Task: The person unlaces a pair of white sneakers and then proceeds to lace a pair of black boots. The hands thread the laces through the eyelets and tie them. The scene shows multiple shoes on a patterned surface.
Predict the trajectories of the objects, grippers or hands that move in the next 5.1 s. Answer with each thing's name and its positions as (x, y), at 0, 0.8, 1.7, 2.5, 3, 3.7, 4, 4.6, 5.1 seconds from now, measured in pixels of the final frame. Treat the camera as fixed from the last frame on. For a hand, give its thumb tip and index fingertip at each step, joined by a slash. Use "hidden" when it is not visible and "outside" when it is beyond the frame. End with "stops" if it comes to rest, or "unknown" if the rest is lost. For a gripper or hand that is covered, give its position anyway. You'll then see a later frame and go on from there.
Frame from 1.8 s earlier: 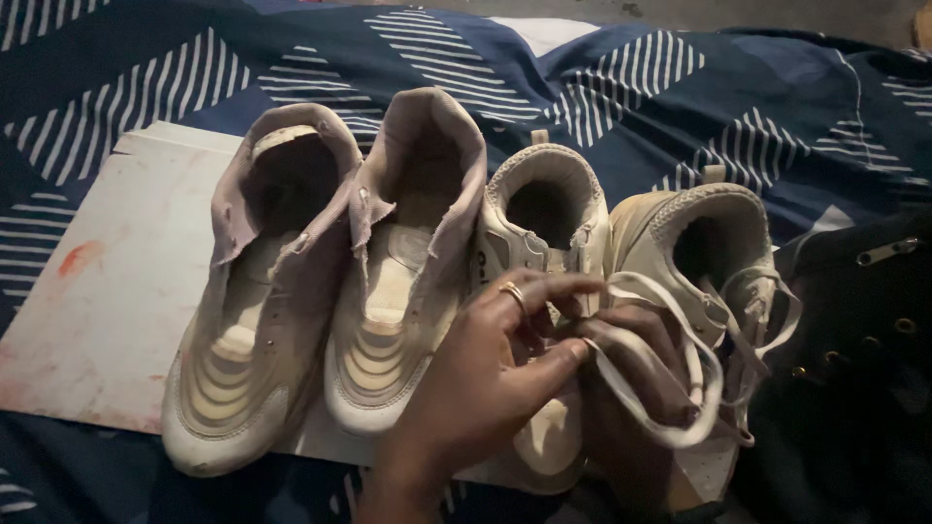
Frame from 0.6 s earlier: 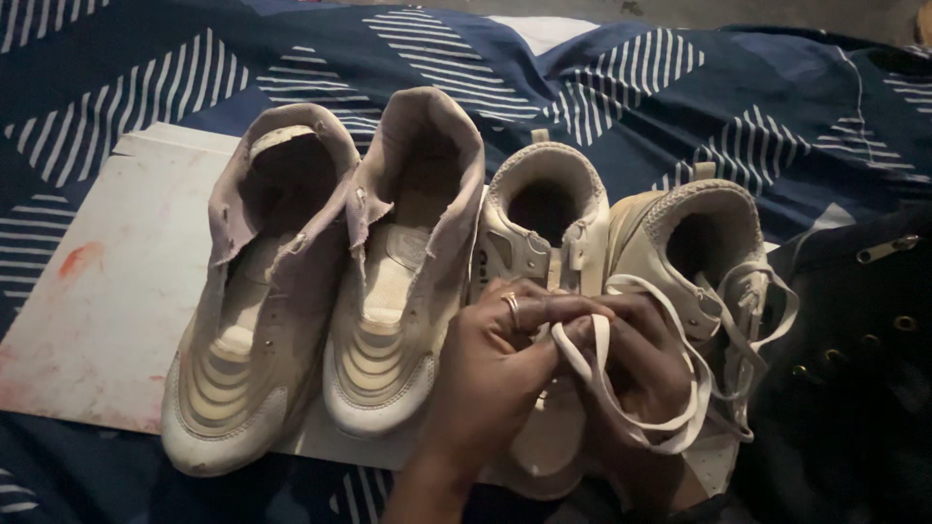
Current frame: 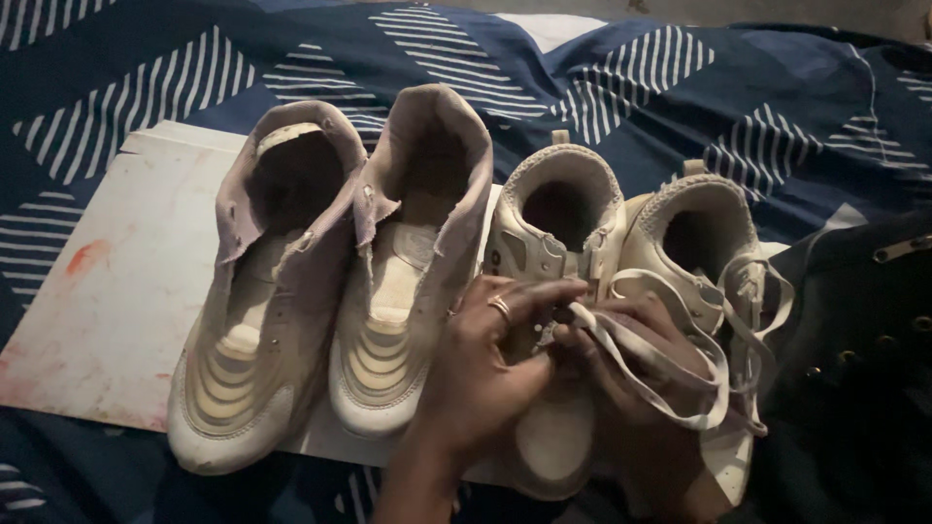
white shoelace: (654, 352) (652, 371) (646, 381) (638, 370) (649, 379) (642, 418) (651, 430) (650, 431) (662, 422)
left hand: (545, 354)/(578, 279) (593, 356)/(573, 326) (542, 319)/(564, 311) (529, 318)/(550, 328) (560, 311)/(578, 316) (512, 356)/(555, 315) (518, 353)/(566, 309) (530, 339)/(540, 297) (509, 335)/(534, 329)
right hand: (564, 338)/(563, 321) (565, 347)/(567, 323) (595, 371)/(640, 318) (623, 356)/(628, 333) (631, 362)/(620, 328) (588, 371)/(603, 337) (558, 388)/(569, 337) (551, 390)/(558, 334) (607, 348)/(616, 343)

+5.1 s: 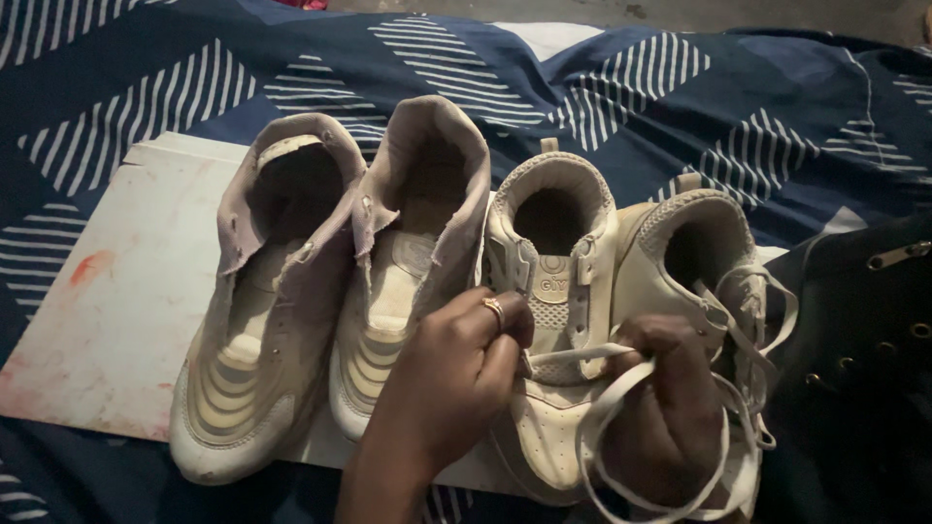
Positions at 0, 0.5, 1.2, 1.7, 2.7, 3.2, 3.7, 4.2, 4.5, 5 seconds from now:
white sneaker with black lettering: (550, 314) (549, 317) (550, 315) (527, 308) (514, 324) stops
white shoelace: (652, 425) (643, 440) (643, 433) (675, 397) (538, 356) stops
black boot with brass eyelets: (858, 373) (858, 373) (858, 373) (858, 373) (858, 373) (833, 328) (863, 327) (806, 332) (773, 344) (783, 357)
black bootlace: hidden hidden hidden hidden hidden (776, 359) (815, 362) (765, 397) (769, 385) (771, 378)
left hand: (502, 338)/(527, 332) (502, 342)/(525, 338) (514, 352)/(530, 332) (670, 445)/(643, 427) (763, 392)/(745, 347) (774, 355)/(761, 280) (769, 342)/(782, 332) (716, 346)/(724, 333) (739, 350)/(709, 379) (801, 358)/(853, 264)
right hand: (600, 351)/(609, 345) (549, 387)/(546, 354) (573, 348)/(579, 326) (560, 335)/(557, 317) (832, 401)/(835, 379) (809, 371)/(812, 344) (879, 336)/(859, 324) (865, 364)/(857, 345) (818, 390)/(807, 354) (804, 385)/(819, 274)

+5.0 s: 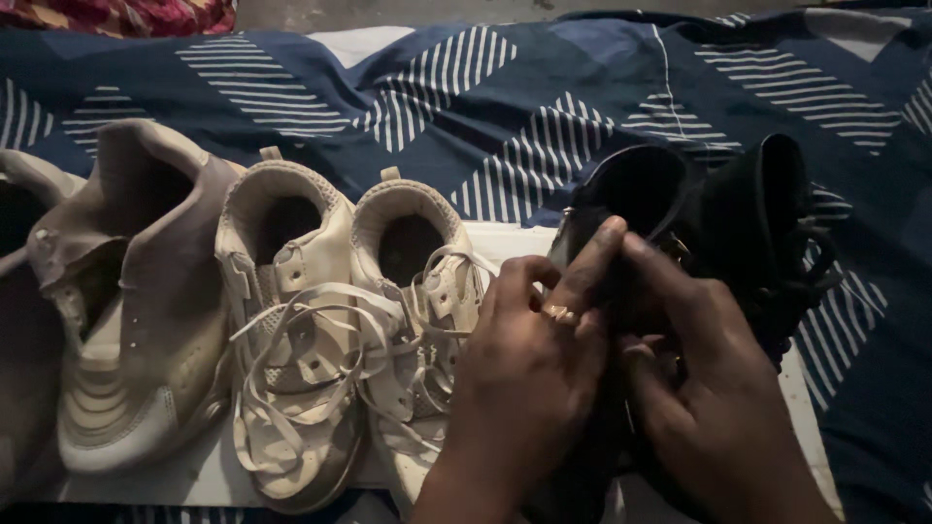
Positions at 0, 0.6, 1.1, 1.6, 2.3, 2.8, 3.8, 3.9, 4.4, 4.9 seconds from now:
black boot with brass eyelets: (604, 327) (588, 345) (587, 334) (595, 336) (596, 342) (595, 342) (596, 306) (599, 290) (579, 282) (573, 280)
black bootlace: (623, 349) (626, 346) (577, 353) (573, 360) (578, 380) (600, 360) (602, 284) (604, 272) (581, 288) (594, 290)
left hand: (597, 327)/(613, 229) (496, 316)/(535, 280) (523, 358)/(558, 290) (540, 366)/(571, 302) (539, 346)/(530, 300) (550, 352)/(559, 304) (546, 322)/(560, 268) (541, 298)/(556, 254) (553, 303)/(554, 273) (548, 295)/(551, 272)
right hand: (632, 353)/(636, 242) (703, 336)/(667, 301) (566, 395)/(581, 344) (576, 372)/(583, 325) (620, 356)/(620, 354) (633, 379)/(637, 358) (657, 286)/(645, 291) (656, 278)/(638, 275) (543, 321)/(583, 268) (630, 294)/(633, 301)

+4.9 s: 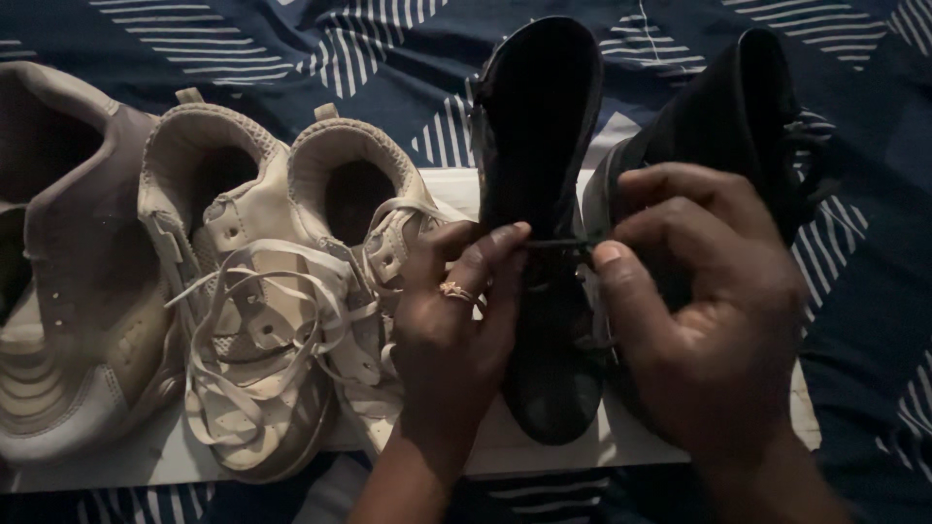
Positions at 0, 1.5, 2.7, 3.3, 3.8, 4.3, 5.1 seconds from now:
black boot with brass eyelets: (545, 236) (544, 235) (544, 240) (548, 246) (550, 252) (551, 253) (567, 253)
black bootlace: (568, 246) (555, 250) (583, 272) (579, 280) (584, 272) (578, 254) (591, 273)
left hand: (517, 255)/(518, 228) (515, 254)/(517, 230) (519, 257)/(520, 231) (593, 297)/(557, 262) (557, 285)/(544, 264) (562, 289)/(549, 267) (552, 287)/(576, 233)
right hand: (604, 245)/(609, 253) (558, 270)/(573, 243) (629, 250)/(632, 281) (586, 266)/(605, 258) (634, 264)/(605, 249) (603, 253)/(592, 251) (637, 243)/(623, 252)

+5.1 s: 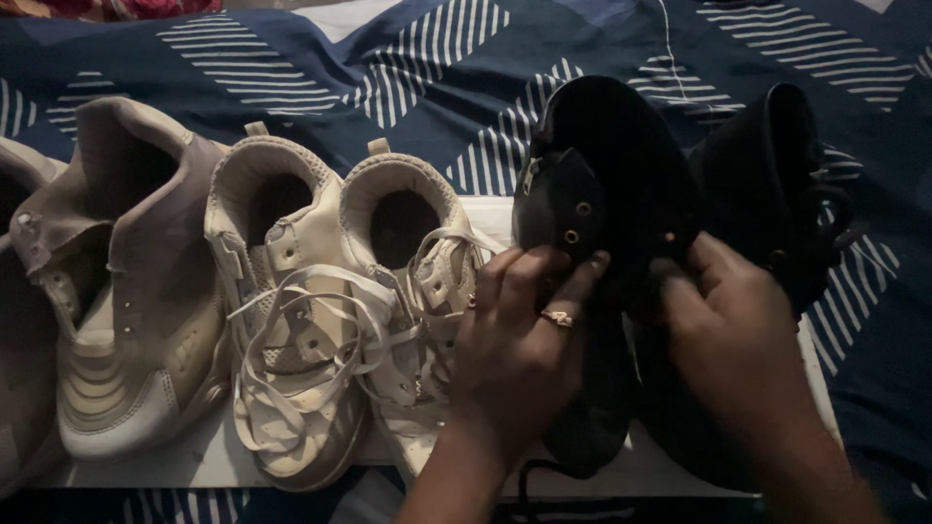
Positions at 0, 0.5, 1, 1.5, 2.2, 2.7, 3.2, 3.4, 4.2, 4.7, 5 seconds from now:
black bootlace: (615, 294) (633, 291) (625, 276) (620, 289) (634, 294) (624, 293) (615, 284) (614, 285) (622, 308) (614, 293) (631, 301)
left hand: (577, 307)/(600, 256) (618, 278)/(607, 257) (600, 310)/(595, 308) (591, 278)/(568, 285) (597, 288)/(595, 305) (623, 297)/(610, 285) (608, 331)/(592, 279) (604, 324)/(586, 308) (580, 318)/(588, 269) (588, 326)/(594, 268) (609, 353)/(592, 270)
right hand: (659, 266)/(645, 274) (642, 267)/(618, 267) (634, 255)/(630, 267) (671, 242)/(649, 271) (672, 236)/(641, 262) (671, 244)/(641, 258) (655, 243)/(622, 249) (631, 267)/(623, 267) (637, 295)/(625, 269) (622, 294)/(620, 287) (660, 274)/(636, 271)

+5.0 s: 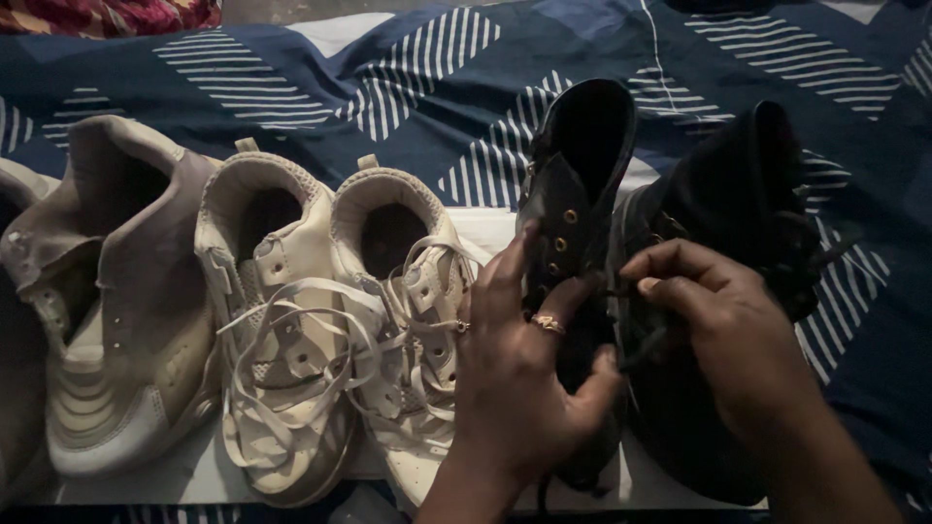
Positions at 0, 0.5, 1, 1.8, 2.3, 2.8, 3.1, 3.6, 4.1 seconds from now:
black boot with brass eyelets: (575, 284) (575, 288) (580, 288) (589, 286) (600, 284) stops
black bootlace: (623, 310) (612, 306) (607, 303) (597, 301) (591, 309) (606, 329) (607, 312) (619, 300) (622, 310)
left hand: (601, 362)/(584, 280) (582, 333)/(566, 292) (580, 316)/(570, 292) (581, 319)/(571, 291) (569, 289)/(553, 284) (587, 347)/(614, 285) (623, 310)/(595, 270) (593, 319)/(610, 298) (635, 312)/(609, 308)
right hand: (652, 283)/(629, 280) (616, 290)/(617, 286) (613, 291)/(605, 286) (611, 289)/(616, 280) (675, 273)/(631, 288) (675, 273)/(638, 287) stops

